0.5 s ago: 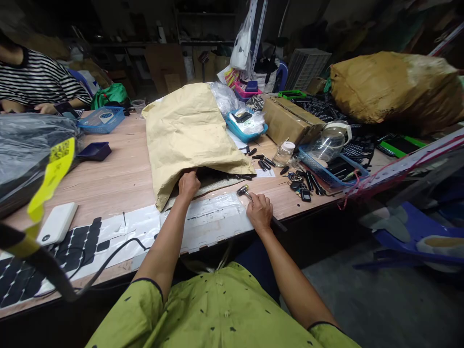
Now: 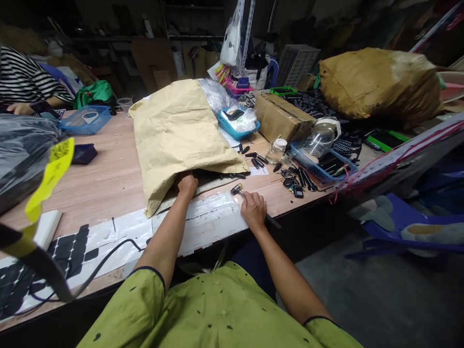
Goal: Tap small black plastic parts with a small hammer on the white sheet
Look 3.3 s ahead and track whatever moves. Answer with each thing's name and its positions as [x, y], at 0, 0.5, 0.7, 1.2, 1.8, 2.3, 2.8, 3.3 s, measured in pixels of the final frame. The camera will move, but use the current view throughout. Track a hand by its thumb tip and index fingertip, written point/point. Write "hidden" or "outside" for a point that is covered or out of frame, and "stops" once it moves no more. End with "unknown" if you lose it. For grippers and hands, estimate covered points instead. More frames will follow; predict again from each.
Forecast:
small hammer: [246, 198] [245, 197] [246, 198] [246, 196] [227, 206] [221, 208] [242, 196] [249, 198]
small black plastic part: hidden hidden [196, 190] [208, 203] [210, 205] stops
right hand: [246, 201]/[241, 194] [246, 200]/[241, 193] [245, 200]/[241, 193] [246, 199]/[242, 192] [230, 208]/[222, 203] [224, 212]/[215, 205] [245, 200]/[238, 193] [249, 199]/[245, 193]

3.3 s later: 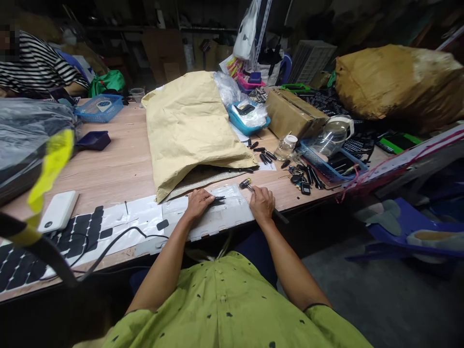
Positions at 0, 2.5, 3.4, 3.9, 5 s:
small hammer: [254, 192] [251, 193] [251, 193] [252, 191] [228, 201]
left hand: [213, 197]/[215, 201] [202, 171]/[198, 171] [210, 200]/[211, 197] [215, 200]/[216, 197] [214, 201]/[217, 200]
right hand: [254, 194]/[250, 188] [252, 195]/[248, 189] [252, 194]/[248, 188] [253, 194]/[247, 186] [232, 203]/[224, 198]

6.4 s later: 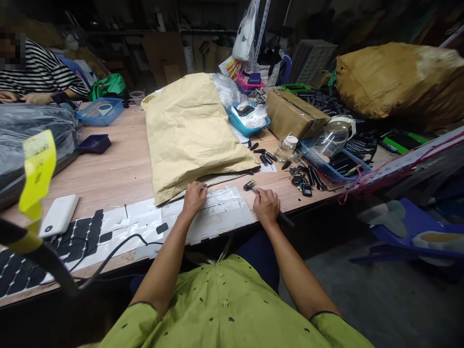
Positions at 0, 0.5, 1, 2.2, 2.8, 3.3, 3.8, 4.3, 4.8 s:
small hammer: [257, 194] [256, 196] [255, 195] [236, 199] [226, 199] [254, 193] stops
small black plastic part: hidden hidden hidden [215, 200] [215, 199] [216, 199] [216, 212] hidden hidden
left hand: [204, 189]/[208, 189] [199, 164]/[197, 164] [201, 178]/[201, 173] [214, 203]/[216, 199] [215, 203]/[217, 201] [216, 203]/[218, 199] [215, 212]/[217, 212] [210, 216]/[212, 211] [189, 180]/[188, 176]
right hand: [259, 196]/[254, 190] [257, 197]/[254, 192] [256, 197]/[252, 191] [238, 202]/[231, 196] [229, 203]/[221, 197] [256, 194]/[250, 188] stops

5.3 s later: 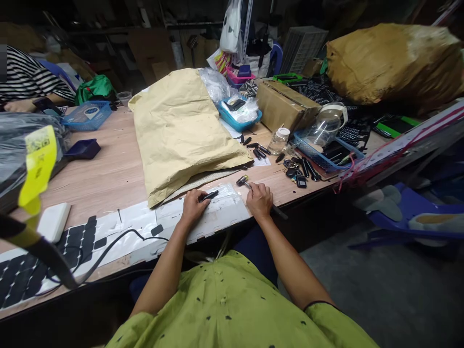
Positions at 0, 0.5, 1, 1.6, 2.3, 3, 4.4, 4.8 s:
small hammer: [251, 189] [252, 189] [228, 196] [222, 200] [251, 189] [250, 189] [245, 194] [245, 192]
left hand: [207, 200]/[208, 196] [209, 202]/[210, 197] [211, 201]/[213, 197] [212, 201]/[214, 199] [209, 195]/[213, 195] [211, 217]/[212, 213] [241, 168]/[243, 164] [227, 172]/[224, 172]
right hand: [251, 191]/[247, 185] [252, 191]/[247, 185] [230, 200]/[222, 195] [225, 203]/[216, 199] [251, 191]/[247, 186] [251, 191]/[247, 185] [247, 196]/[242, 190] [247, 195]/[243, 188]

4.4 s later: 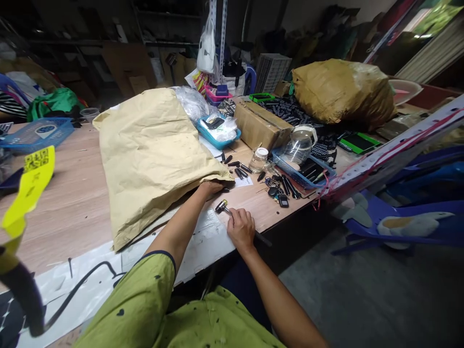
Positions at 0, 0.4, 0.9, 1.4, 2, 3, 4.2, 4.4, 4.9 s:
small hammer: [231, 215] [231, 212] [232, 211] [234, 209] [234, 210] [221, 234] [240, 212] stops
small black plastic part: hidden hidden hidden hidden [203, 231] [201, 234] [202, 234] [207, 255] hidden
left hand: [225, 186]/[227, 181] [211, 191]/[208, 191] [192, 202]/[196, 195] [191, 213]/[197, 204] [202, 232]/[205, 227] [199, 238]/[200, 234] [200, 234]/[202, 234] [204, 255]/[205, 252] [179, 239]/[176, 231]
right hand: [232, 217]/[228, 211] [232, 215]/[228, 208] [233, 213]/[229, 207] [235, 213]/[230, 206] [235, 212]/[230, 206] [223, 238]/[213, 232] [240, 215]/[236, 209] stops

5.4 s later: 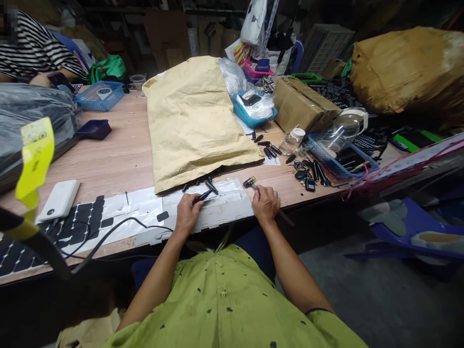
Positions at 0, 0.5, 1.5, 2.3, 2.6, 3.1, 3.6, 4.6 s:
small black plastic part: [202, 196] [218, 199] [215, 195] [217, 197] [218, 197] [219, 197] stops
left hand: [200, 201]/[201, 196] [211, 202]/[216, 199] [217, 198]/[213, 202] [217, 203]/[218, 202] [218, 203]/[217, 203] [219, 204]/[219, 202] [218, 205]/[218, 203] [222, 201]/[218, 200]

